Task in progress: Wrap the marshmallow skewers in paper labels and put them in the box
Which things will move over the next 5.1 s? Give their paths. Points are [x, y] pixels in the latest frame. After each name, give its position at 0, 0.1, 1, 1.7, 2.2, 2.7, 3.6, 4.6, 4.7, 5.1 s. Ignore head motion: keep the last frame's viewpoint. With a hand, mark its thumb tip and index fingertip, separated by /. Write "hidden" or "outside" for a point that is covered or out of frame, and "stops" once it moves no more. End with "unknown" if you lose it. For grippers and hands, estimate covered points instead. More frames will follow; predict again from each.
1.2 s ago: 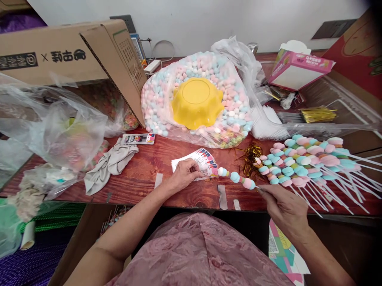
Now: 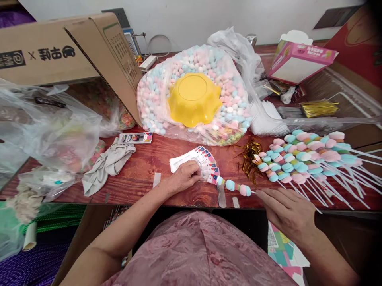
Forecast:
pastel marshmallow skewer with white tip: [231, 186] [230, 183] [231, 182] [232, 179] [254, 179] [245, 183] [212, 188] [245, 162] [245, 157] [222, 160]
left hand: [203, 177]/[197, 179] [203, 177]/[197, 180] [202, 176]/[203, 180] [205, 178]/[206, 181] [197, 177]/[199, 179] [199, 177]/[198, 180] [218, 164]/[214, 166] [193, 171]/[194, 175] [194, 171]/[196, 174] [200, 177]/[200, 180]
right hand: [264, 197]/[254, 195] [263, 192]/[255, 190] [263, 189]/[256, 189] [269, 186]/[256, 185] [293, 185]/[285, 191] [264, 180]/[262, 188] [240, 168]/[230, 172] [269, 177]/[269, 175] [266, 177]/[266, 173] [230, 188]/[229, 186]

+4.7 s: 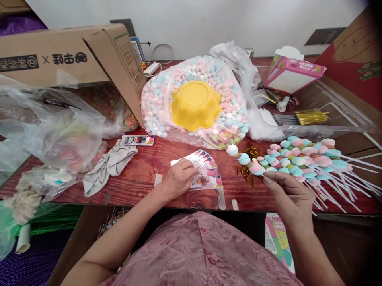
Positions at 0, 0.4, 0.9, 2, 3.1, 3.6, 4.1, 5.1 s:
pastel marshmallow skewer with white tip: [245, 160] [223, 162] [207, 158] [238, 191] [242, 201] [240, 194] [234, 190] [229, 201]
clear printed wrapper sleeve: [205, 181] [211, 184] [205, 184] [208, 185] [210, 190] [210, 190] [210, 189] [208, 194]
left hand: [196, 173]/[198, 176] [202, 179]/[201, 182] [204, 182]/[204, 183] [205, 185]/[203, 187] [204, 188]/[204, 189] [205, 190]/[204, 190] [204, 191]/[203, 191] [206, 192]/[207, 193]
right hand: [265, 179]/[265, 176] [231, 190]/[230, 187] [215, 179]/[212, 182] [267, 203]/[265, 203] [276, 203]/[272, 203] [269, 185]/[273, 184] [267, 186]/[261, 188] [260, 204]/[258, 206]

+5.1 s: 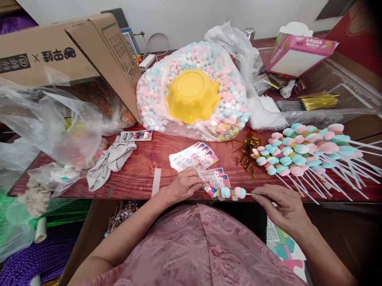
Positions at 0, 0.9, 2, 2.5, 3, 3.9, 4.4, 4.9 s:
pastel marshmallow skewer with white tip: [226, 192] [214, 182] [205, 184] [200, 178] [196, 181] [186, 181] [183, 183] [187, 182]
clear printed wrapper sleeve: [206, 186] [205, 180] [200, 185] [201, 179] [197, 182] [188, 182] stops
left hand: [204, 184]/[205, 185] [206, 187]/[206, 174] [207, 189]/[208, 181] [192, 181]/[191, 177] [189, 182]/[191, 180] [181, 183]/[183, 183] [185, 185]/[185, 184] [196, 188]/[201, 187]
right hand: [257, 194]/[256, 196] [244, 190]/[240, 191] [222, 188]/[219, 192] [227, 180]/[222, 182] [217, 186]/[217, 191] [207, 184]/[203, 188] [202, 185]/[196, 184] [197, 185]/[198, 189]

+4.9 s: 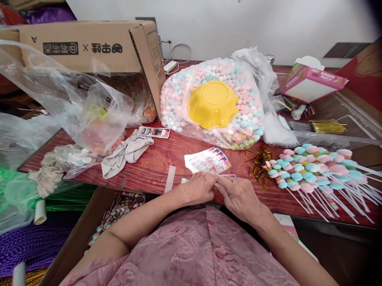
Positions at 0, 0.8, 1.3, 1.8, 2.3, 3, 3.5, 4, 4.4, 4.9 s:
pastel marshmallow skewer with white tip: [206, 182] [215, 181] [200, 198] [191, 204] [199, 196] [209, 191] [228, 186] [239, 176] [242, 186] [213, 192]
clear printed wrapper sleeve: [209, 181] [215, 178] [201, 195] [193, 203] [200, 195] [210, 189] [228, 184] [238, 177] [227, 183] [214, 190]
gold twist tie: hidden hidden hidden hidden hidden hidden [243, 164] [240, 164] [238, 163] [235, 162]
left hand: [213, 189]/[217, 188] [219, 172]/[212, 184] [215, 179]/[207, 190] [214, 204]/[207, 205] [215, 189]/[209, 195] [222, 178]/[218, 186] [237, 171]/[237, 175] [245, 176]/[242, 184] [235, 187]/[236, 194] [222, 178]/[220, 187]
right hand: [218, 184]/[217, 189] [222, 177]/[221, 179] [217, 177]/[213, 174] [218, 192]/[214, 194] [220, 189]/[211, 184] [256, 164]/[251, 167] [248, 162]/[244, 161] [260, 170]/[251, 170] [245, 183]/[238, 180] [238, 174]/[231, 170]

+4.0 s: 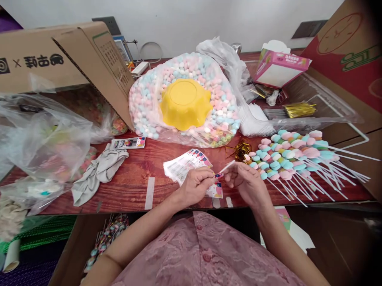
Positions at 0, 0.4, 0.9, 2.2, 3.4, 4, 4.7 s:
pastel marshmallow skewer with white tip: [214, 180] [216, 191] [189, 202] [177, 232] [179, 192] hidden hidden
clear printed wrapper sleeve: [213, 181] [202, 190] [189, 200] [178, 231] [179, 189] hidden hidden
gold twist tie: [212, 167] [210, 167] [207, 167] [199, 214] hidden hidden hidden
clear printed wrapper sleeve: hidden hidden hidden hidden hidden [206, 190] [212, 179]
left hand: [218, 179]/[217, 188] [209, 193]/[213, 199] [197, 186]/[196, 196] [199, 232]/[197, 232] [182, 196]/[188, 199] [112, 238]/[114, 233] [204, 187]/[206, 185]
right hand: [232, 171]/[225, 171] [217, 189]/[212, 184] [211, 178]/[203, 176] [210, 227]/[204, 230] [185, 191]/[188, 197] [168, 211]/[165, 208] [274, 184]/[275, 185]

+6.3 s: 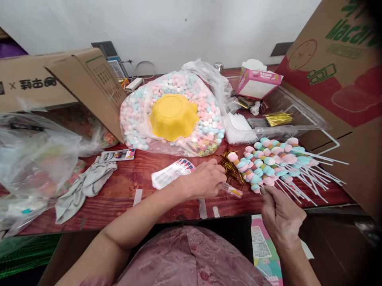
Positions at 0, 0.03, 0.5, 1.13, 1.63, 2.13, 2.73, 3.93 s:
pastel marshmallow skewer with pink tip: [245, 169] [245, 170] [263, 168] [218, 189] [219, 195] [247, 176] [231, 198] [192, 219]
clear printed wrapper sleeve: [230, 190] [235, 189] [218, 164] [187, 189] [200, 198] [203, 186] [187, 195] [177, 220]
left hand: [225, 180]/[224, 185] [225, 180]/[224, 185] [214, 164]/[215, 169] [183, 192]/[182, 195] [199, 195]/[202, 200] [198, 187]/[200, 193] [186, 198]/[180, 200] [191, 233]/[185, 215]
right hand: [260, 190]/[260, 187] [262, 191]/[262, 187] [284, 195]/[286, 191] [242, 203]/[240, 200] [246, 210]/[241, 207] [268, 198]/[270, 194] [262, 214]/[258, 211] [221, 224]/[219, 229]

